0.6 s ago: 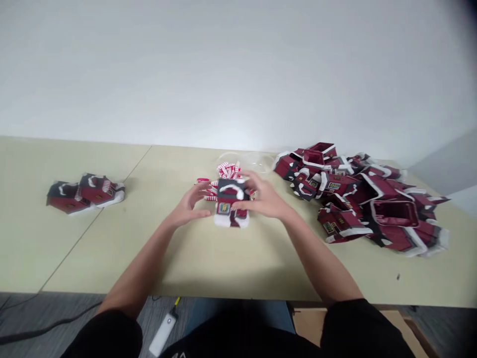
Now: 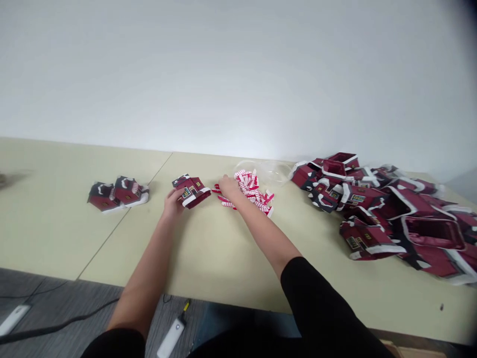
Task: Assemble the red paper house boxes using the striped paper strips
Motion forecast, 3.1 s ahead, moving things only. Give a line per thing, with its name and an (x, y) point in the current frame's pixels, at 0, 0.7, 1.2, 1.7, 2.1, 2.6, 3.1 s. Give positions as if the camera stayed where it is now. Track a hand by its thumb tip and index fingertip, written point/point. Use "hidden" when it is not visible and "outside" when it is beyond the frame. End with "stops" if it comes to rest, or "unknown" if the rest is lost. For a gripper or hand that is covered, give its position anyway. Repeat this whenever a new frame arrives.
red paper house box: (192, 191) (223, 210) (223, 211) (224, 209) (223, 209) (223, 213) (216, 206)
red and white striped paper strip: (218, 188) (220, 204) (220, 206) (220, 205) (220, 205) (222, 209) (218, 202)
left hand: (186, 189)/(185, 187) (220, 210)/(216, 205) (221, 211)/(217, 206) (222, 211)/(216, 205) (222, 210)/(215, 206) (222, 209)/(218, 206) (215, 202)/(208, 197)
right hand: (222, 188)/(220, 186) (225, 205)/(223, 203) (228, 208)/(224, 208) (231, 205)/(226, 206) (229, 205)/(226, 206) (224, 211)/(221, 211) (230, 207)/(222, 199)

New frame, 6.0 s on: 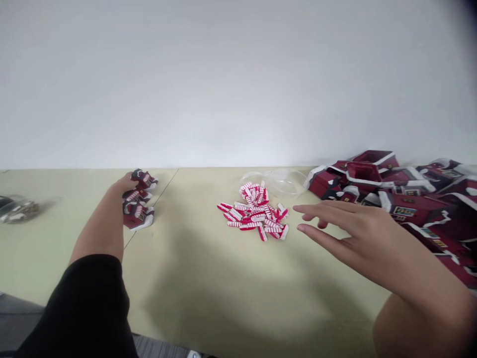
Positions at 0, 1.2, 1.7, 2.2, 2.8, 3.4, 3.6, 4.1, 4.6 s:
red paper house box: (138, 215) (132, 210) (136, 200) stops
red paper house box: (144, 181) (159, 171) stops
red paper house box: (360, 211) (360, 211) (360, 211) (360, 211) (358, 202) (355, 205) (337, 232) (285, 283) (274, 268)
left hand: (141, 184)/(141, 177) (139, 212)/(123, 211) (141, 199)/(129, 196) (176, 199)/(155, 184) (254, 233)/(253, 218) (259, 239)/(260, 225) (270, 252)/(267, 232) (295, 315)/(285, 245) (278, 286)/(276, 243)
right hand: (307, 225)/(296, 213) (347, 251)/(326, 230) (351, 252)/(331, 230) (408, 221)/(393, 201) (354, 217)/(358, 207) (350, 216)/(363, 207) (341, 232)/(352, 232) (314, 270)/(320, 249) (313, 286)/(314, 271)

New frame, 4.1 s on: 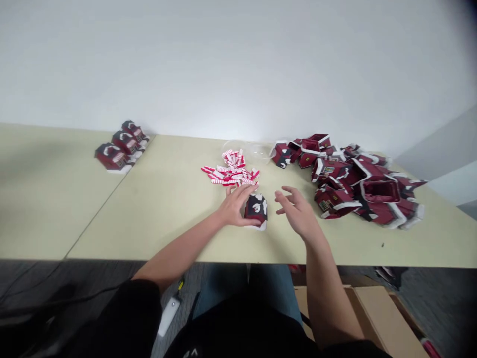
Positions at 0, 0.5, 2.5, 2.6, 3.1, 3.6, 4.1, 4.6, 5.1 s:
red paper house box: (256, 211) (248, 205) (242, 199) (239, 196) (235, 190) (235, 189) (233, 191) (233, 191) (237, 191)
red and white striped paper strip: hidden hidden hidden hidden (253, 192) (251, 181) (244, 182) (250, 184) (245, 194)
left hand: (261, 227)/(257, 188) (251, 215)/(250, 189) (250, 211)/(240, 181) (246, 207)/(237, 180) (238, 196)/(230, 174) (238, 195)/(230, 179) (238, 197)/(229, 178) (239, 205)/(233, 176) (243, 206)/(239, 177)
right hand: (276, 191)/(279, 188) (273, 210)/(274, 206) (259, 193)/(260, 188) (258, 193)/(257, 190) (254, 193)/(253, 192) (252, 186)/(252, 186) (244, 190)/(244, 185) (249, 191)/(249, 188) (246, 192)/(245, 191)

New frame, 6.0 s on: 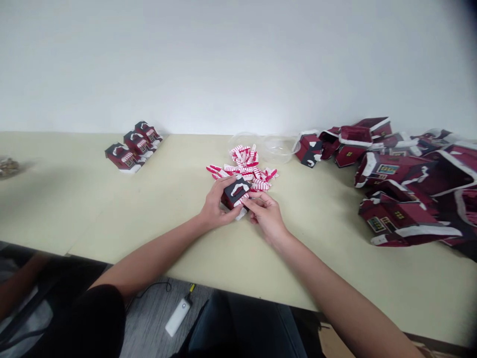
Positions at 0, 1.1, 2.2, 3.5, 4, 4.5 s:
red paper house box: (236, 195) (237, 203) (101, 176) stops
red paper house box: (402, 220) (402, 220) hidden (376, 217) (312, 215) (257, 214)
red and white striped paper strip: (241, 201) (235, 209) (109, 177) stops
left hand: (242, 206)/(237, 179) (239, 216)/(238, 187) (114, 176)/(91, 167) (183, 287)/(225, 196) unknown
right hand: (241, 197)/(246, 197) (240, 211)/(247, 189) (241, 210)/(250, 195) (355, 223)/(403, 210) unknown

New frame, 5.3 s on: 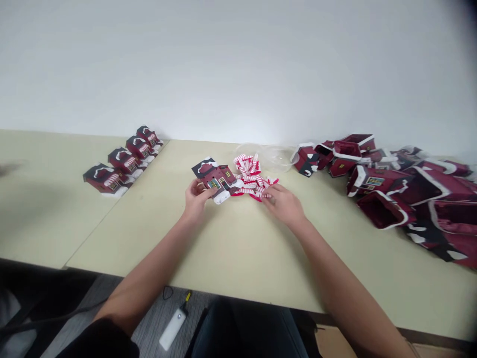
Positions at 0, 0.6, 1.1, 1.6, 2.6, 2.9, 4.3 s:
red paper house box: (215, 180) (230, 190) (232, 191) (234, 193) (241, 199) (243, 201) (243, 211)
red and white striped paper strip: hidden hidden (265, 195) (273, 198) (242, 196) (243, 198) (238, 207)
left hand: (218, 187)/(210, 179) (228, 196)/(218, 186) (230, 197)/(220, 186) (233, 199)/(222, 187) (242, 209)/(230, 194) (243, 211)/(232, 197) (241, 210)/(234, 201)
right hand: (265, 196)/(262, 193) (264, 197)/(262, 197) (261, 200)/(262, 195) (272, 199)/(268, 198) (251, 203)/(242, 197) (253, 205)/(243, 198) (246, 210)/(240, 210)

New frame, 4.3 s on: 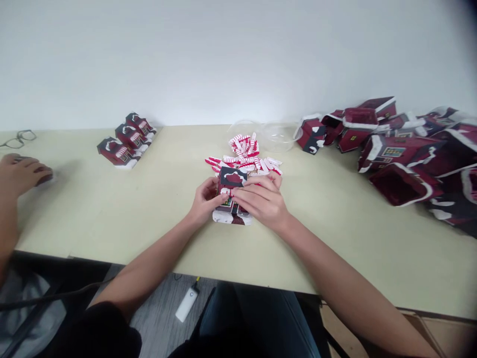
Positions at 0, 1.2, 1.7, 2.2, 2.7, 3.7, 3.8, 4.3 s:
red paper house box: (233, 196) (91, 176) (93, 173) (95, 170) stops
red paper house box: (403, 185) (403, 185) (403, 185) (403, 185) (404, 184) (237, 221) (236, 219) (223, 203)
red and white striped paper strip: (227, 192) hidden hidden hidden (101, 167) (101, 167) (101, 167) hidden
left hand: (231, 195)/(226, 186) (103, 165)/(90, 181) unknown
right hand: (237, 194)/(229, 195) (241, 187)/(245, 177) (246, 182)/(249, 177) (262, 175)/(266, 162) (407, 189)/(413, 182) (268, 174)/(266, 169) (269, 176)/(268, 173) (272, 177)/(271, 172)

